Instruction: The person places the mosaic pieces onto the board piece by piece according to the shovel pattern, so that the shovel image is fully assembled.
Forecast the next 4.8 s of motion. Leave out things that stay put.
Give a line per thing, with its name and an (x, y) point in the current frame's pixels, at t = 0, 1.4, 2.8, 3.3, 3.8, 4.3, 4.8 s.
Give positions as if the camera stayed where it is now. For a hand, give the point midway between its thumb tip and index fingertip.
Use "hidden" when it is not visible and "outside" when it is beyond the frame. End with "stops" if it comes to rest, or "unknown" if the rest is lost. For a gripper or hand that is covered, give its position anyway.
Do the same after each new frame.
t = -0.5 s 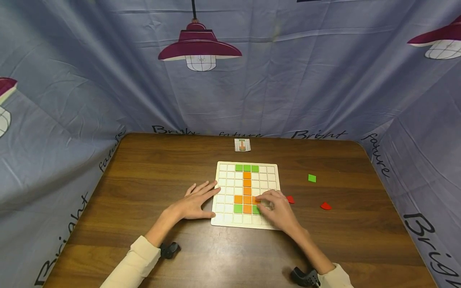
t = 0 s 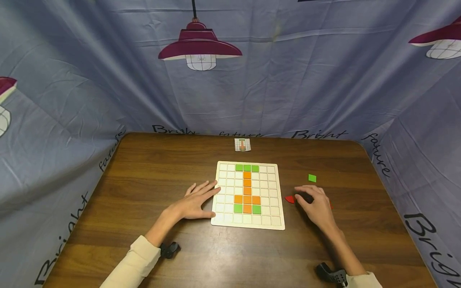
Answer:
green square tile: (313, 178) (312, 180) (254, 215) (247, 219) stops
right hand: (301, 194) (318, 180) (260, 216) (253, 220) (252, 220) (269, 214) (317, 210)

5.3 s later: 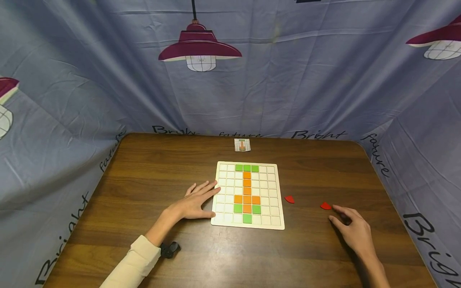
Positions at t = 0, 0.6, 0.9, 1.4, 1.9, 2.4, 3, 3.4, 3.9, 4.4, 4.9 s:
red quarter-circle tile: (326, 206) (324, 206) (321, 205) (320, 205) (299, 205) (266, 215) (257, 218) stops
right hand: (336, 213) (331, 208) (327, 207) (324, 207) (302, 208) (269, 217) (260, 220) (260, 220) (260, 221) (259, 221) (287, 208)

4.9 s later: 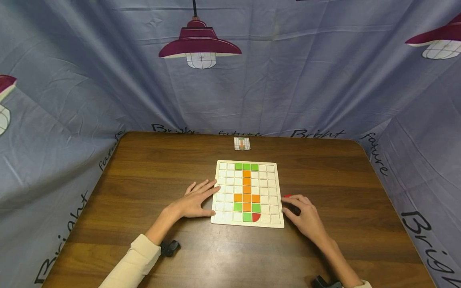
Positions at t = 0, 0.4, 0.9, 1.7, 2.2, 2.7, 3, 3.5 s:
red quarter-circle tile: (287, 196) (287, 196) (289, 198) (275, 198) (247, 209) (240, 214) (238, 215) hidden
right hand: (287, 206) (300, 200) (296, 200) (282, 201) (253, 212) (246, 218) (245, 218) unknown

